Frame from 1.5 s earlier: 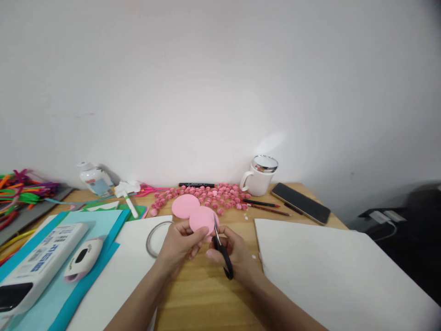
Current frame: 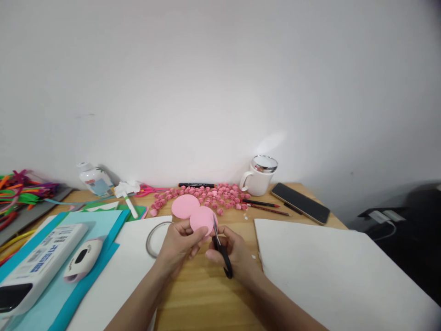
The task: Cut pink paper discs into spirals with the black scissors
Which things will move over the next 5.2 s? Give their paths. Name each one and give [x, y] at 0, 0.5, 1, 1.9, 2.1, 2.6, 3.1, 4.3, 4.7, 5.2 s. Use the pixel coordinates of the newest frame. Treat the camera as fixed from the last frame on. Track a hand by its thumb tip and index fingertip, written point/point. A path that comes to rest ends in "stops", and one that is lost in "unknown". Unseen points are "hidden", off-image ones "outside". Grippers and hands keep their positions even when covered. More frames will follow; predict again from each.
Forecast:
left hand: [210, 227]/[204, 239] [209, 225]/[203, 237] [203, 221]/[198, 233] [209, 226]/[202, 239] [207, 225]/[198, 239] [205, 222]/[201, 233] [209, 227]/[206, 238] [206, 224]/[201, 236] [210, 227]/[207, 237] [208, 227]/[203, 237]

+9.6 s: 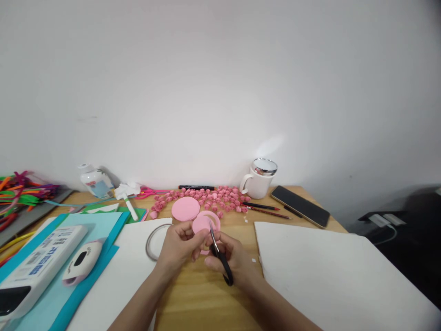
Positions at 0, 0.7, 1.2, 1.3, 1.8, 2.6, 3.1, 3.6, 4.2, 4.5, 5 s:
black-handled scissors: [218, 252] [218, 251] [217, 254] [218, 253] [218, 253] [220, 254] [265, 258] [256, 268] [283, 282] stops
pink paper disc (spiral): [205, 224] [203, 223] [204, 224] [205, 224] [205, 223] [207, 230] [207, 241] [206, 235] [206, 229] [209, 231] [203, 232]
left hand: [210, 230]/[206, 240] [204, 225]/[197, 235] [207, 229]/[202, 235] [210, 231]/[203, 237] [205, 225]/[198, 235] [208, 230]/[202, 238] [210, 240]/[206, 247] [201, 245]/[202, 248] [216, 246]/[204, 246] [217, 254]/[210, 253] [202, 217]/[213, 229]
right hand: [203, 266]/[209, 251] [202, 262]/[210, 256] [202, 269]/[206, 251] [204, 269]/[208, 248] [202, 264]/[209, 256] [204, 261]/[209, 255] [244, 255]/[248, 236] [262, 257]/[253, 258] [218, 241]/[215, 226] [214, 240]/[214, 236] [225, 235]/[218, 220]

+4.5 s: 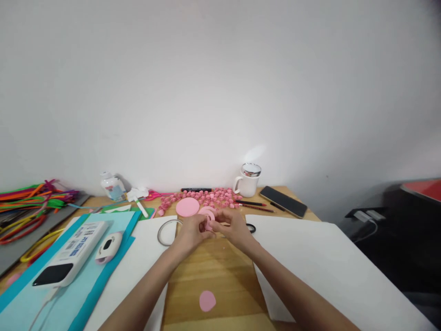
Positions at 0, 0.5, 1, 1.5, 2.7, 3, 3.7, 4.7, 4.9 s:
pink paper disc (spiral): [207, 218] [202, 214] [210, 222] [208, 220] [210, 209] [205, 217] [197, 235] [209, 234] [209, 233]
left hand: [214, 235]/[208, 235] [201, 203]/[210, 214] [206, 209]/[206, 223] [201, 207]/[202, 220] [204, 227]/[210, 227] [192, 206]/[198, 207] [201, 195]/[205, 203] [203, 214]/[202, 220] [203, 213]/[202, 220]
right hand: [211, 222]/[211, 221] [219, 219]/[214, 211] [240, 206]/[240, 209] [276, 203]/[278, 191] [206, 230]/[203, 223] [219, 205]/[216, 205] [199, 228]/[193, 231] [210, 213]/[203, 220] [210, 219]/[204, 217]

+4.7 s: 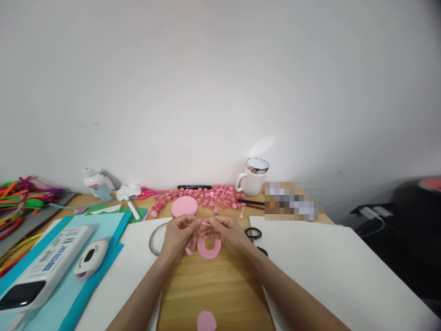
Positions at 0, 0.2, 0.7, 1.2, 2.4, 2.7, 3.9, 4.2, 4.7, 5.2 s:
pink paper disc (spiral): [208, 244] [208, 244] [209, 245] [208, 245] [208, 246] [208, 246] [208, 247] [208, 248] [209, 256] [209, 258]
left hand: [201, 220]/[200, 226] [201, 219]/[200, 227] [206, 223]/[202, 228] [203, 221]/[201, 229] [202, 222]/[201, 229] [203, 222]/[200, 233] [206, 226]/[204, 237] [207, 227]/[204, 241] [208, 233]/[206, 248] [210, 240]/[206, 253]
right hand: [210, 220]/[201, 226] [209, 227]/[202, 224] [209, 226]/[208, 228] [209, 228]/[206, 226] [208, 227]/[204, 228] [208, 231]/[209, 222] [208, 232]/[217, 222] [207, 235]/[216, 226] [206, 246]/[212, 231] [205, 249]/[219, 238]

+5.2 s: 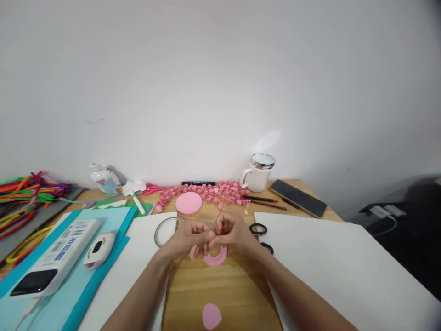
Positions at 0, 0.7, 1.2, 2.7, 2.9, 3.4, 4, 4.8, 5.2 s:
pink paper disc (spiral): [214, 252] [214, 247] [217, 236] [214, 248] stops
left hand: [215, 234]/[210, 246] [211, 220]/[209, 232] [210, 217]/[212, 227] [211, 220]/[210, 230] [209, 219]/[209, 231] [211, 219]/[209, 231] stops
right hand: [209, 243]/[223, 233] [215, 221]/[208, 220] [218, 216]/[215, 209] [218, 221]/[218, 221] [218, 220]/[217, 220] [218, 222]/[218, 215] [215, 223]/[215, 223] stops

